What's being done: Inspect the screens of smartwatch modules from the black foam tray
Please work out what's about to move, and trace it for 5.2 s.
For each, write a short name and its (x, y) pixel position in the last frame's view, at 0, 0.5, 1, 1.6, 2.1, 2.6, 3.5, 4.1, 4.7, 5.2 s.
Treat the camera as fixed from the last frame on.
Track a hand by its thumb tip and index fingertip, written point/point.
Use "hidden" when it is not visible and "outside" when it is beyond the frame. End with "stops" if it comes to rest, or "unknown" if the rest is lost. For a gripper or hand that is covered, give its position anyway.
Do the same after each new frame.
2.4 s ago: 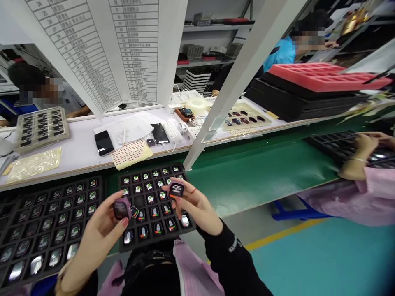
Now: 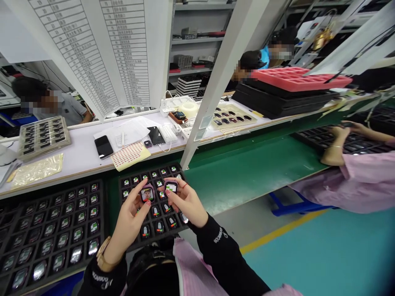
purple smartwatch module: (147, 194) (136, 202) (125, 207) (141, 190) (152, 182) (154, 178) (152, 176) (155, 177) (151, 175) (151, 175)
purple smartwatch module: (171, 187) (159, 196) (148, 200) (159, 187) (167, 179) (170, 175) (171, 173) (173, 174) (170, 176) (173, 177)
left hand: (149, 199)/(145, 179) (139, 208)/(134, 186) (130, 214)/(122, 191) (146, 195)/(139, 177) (157, 187)/(152, 171) (157, 180)/(154, 169) (156, 174)/(154, 169) (161, 179)/(156, 170) (156, 179)/(151, 168) (152, 175)/(150, 169)
right hand: (165, 190)/(165, 181) (157, 206)/(154, 186) (149, 212)/(142, 189) (157, 194)/(153, 178) (165, 185)/(163, 172) (169, 179)/(165, 168) (170, 178)/(166, 168) (172, 178)/(168, 169) (169, 181)/(165, 170) (172, 181)/(168, 171)

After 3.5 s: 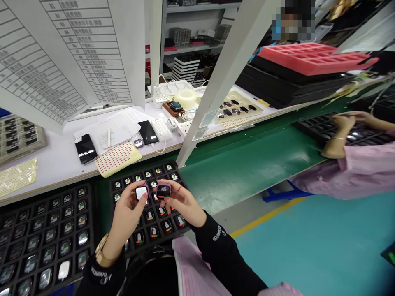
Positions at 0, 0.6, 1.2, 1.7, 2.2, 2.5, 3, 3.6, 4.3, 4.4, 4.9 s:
purple smartwatch module: (141, 193) (145, 194) (140, 192) (140, 191) (138, 194) (134, 195) (140, 192) (142, 193) (144, 196) (145, 196) (150, 196)
purple smartwatch module: (164, 191) (166, 191) (162, 193) (166, 195) (166, 195) (164, 195) (168, 196) (170, 196) (171, 198) (172, 198) (174, 198)
left hand: (145, 192)/(143, 182) (152, 197)/(146, 183) (145, 198)/(140, 181) (140, 193)/(139, 182) (135, 191)/(138, 185) (136, 193)/(136, 189) (147, 197)/(140, 183) (149, 199)/(142, 182) (151, 200)/(144, 184) (153, 200)/(146, 184) (158, 203)/(150, 183)
right hand: (162, 199)/(158, 182) (165, 199)/(160, 183) (161, 201)/(156, 185) (165, 202)/(160, 186) (164, 202)/(160, 186) (163, 202)/(158, 187) (167, 203)/(162, 187) (170, 204)/(165, 188) (171, 205)/(166, 189) (172, 205)/(166, 188) (175, 205)/(169, 189)

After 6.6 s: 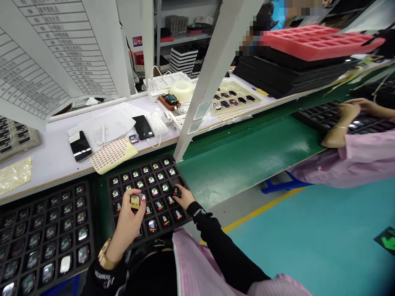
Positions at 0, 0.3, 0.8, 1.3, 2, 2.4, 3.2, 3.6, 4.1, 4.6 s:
purple smartwatch module: (135, 201) (135, 201) (129, 204) (120, 220) (140, 230) (151, 225) (156, 221) (153, 219) stops
left hand: (143, 198)/(139, 193) (143, 198)/(140, 192) (138, 203)/(133, 195) (129, 219)/(124, 209) (146, 236)/(142, 215) (155, 231)/(155, 211) (162, 229)/(157, 205) (159, 228)/(155, 205) stops
right hand: (175, 196)/(174, 184) (176, 199)/(177, 185) (186, 200)/(185, 192) (168, 206)/(164, 198) (148, 226)/(138, 217) (153, 231)/(149, 212) (164, 220)/(150, 209) (159, 218)/(144, 209) (156, 217)/(143, 210) (159, 218)/(145, 212)

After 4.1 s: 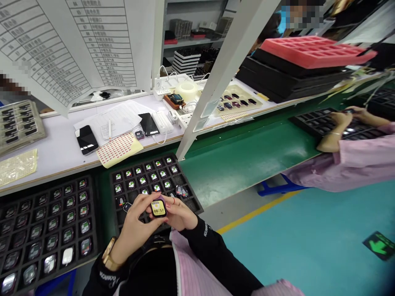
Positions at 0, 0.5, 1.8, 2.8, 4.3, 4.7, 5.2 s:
purple smartwatch module: (159, 208) (161, 209) (163, 203) (164, 205) (166, 202) (170, 198) (169, 197)
left hand: (163, 216)/(160, 194) (166, 217)/(163, 194) (164, 210)/(163, 193) (164, 211)/(164, 193) (164, 209)/(166, 193) (148, 214)/(148, 199) (141, 206)/(144, 200)
right hand: (165, 205)/(151, 200) (168, 207)/(153, 202) (166, 207)/(156, 192) (165, 199)/(158, 196) (166, 211)/(160, 194) (165, 207)/(165, 190) (166, 199)/(167, 187)

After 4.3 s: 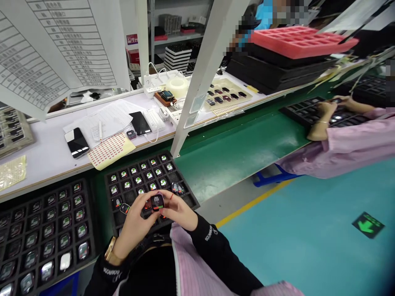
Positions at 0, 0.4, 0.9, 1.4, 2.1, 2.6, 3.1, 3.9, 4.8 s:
purple smartwatch module: (157, 201) (164, 196) (165, 196) stops
purple smartwatch module: (141, 192) (141, 192) (141, 192) (141, 192) (140, 190) (133, 184) (132, 196) (125, 211) (138, 204)
purple smartwatch module: (163, 183) (163, 183) (163, 183) (163, 183) (163, 181) (151, 175) (152, 190) (149, 213) (151, 212)
left hand: (157, 208)/(158, 192) (144, 215)/(143, 199) (137, 206)/(140, 200) (139, 190)/(140, 189) (139, 188)/(142, 188) (136, 186)/(134, 180) (134, 200)/(133, 186) (132, 214)/(128, 199) (144, 210)/(140, 194)
right hand: (157, 210)/(152, 194) (160, 206)/(160, 189) (163, 198)/(162, 185) (167, 178)/(168, 180) (163, 178)/(161, 180) (151, 174)/(151, 173) (153, 186)/(150, 183) (150, 220)/(147, 208) (147, 207)/(146, 209)

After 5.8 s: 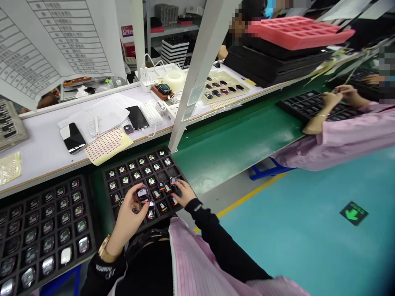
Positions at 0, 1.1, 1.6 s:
purple smartwatch module: (143, 194) (135, 199) (133, 192)
purple smartwatch module: (151, 204) (150, 205) (144, 188)
left hand: (148, 201)/(141, 185) (141, 205)/(134, 191) (137, 197)/(131, 184)
right hand: (176, 193)/(176, 181) (152, 214)/(149, 200) (143, 197)/(148, 184)

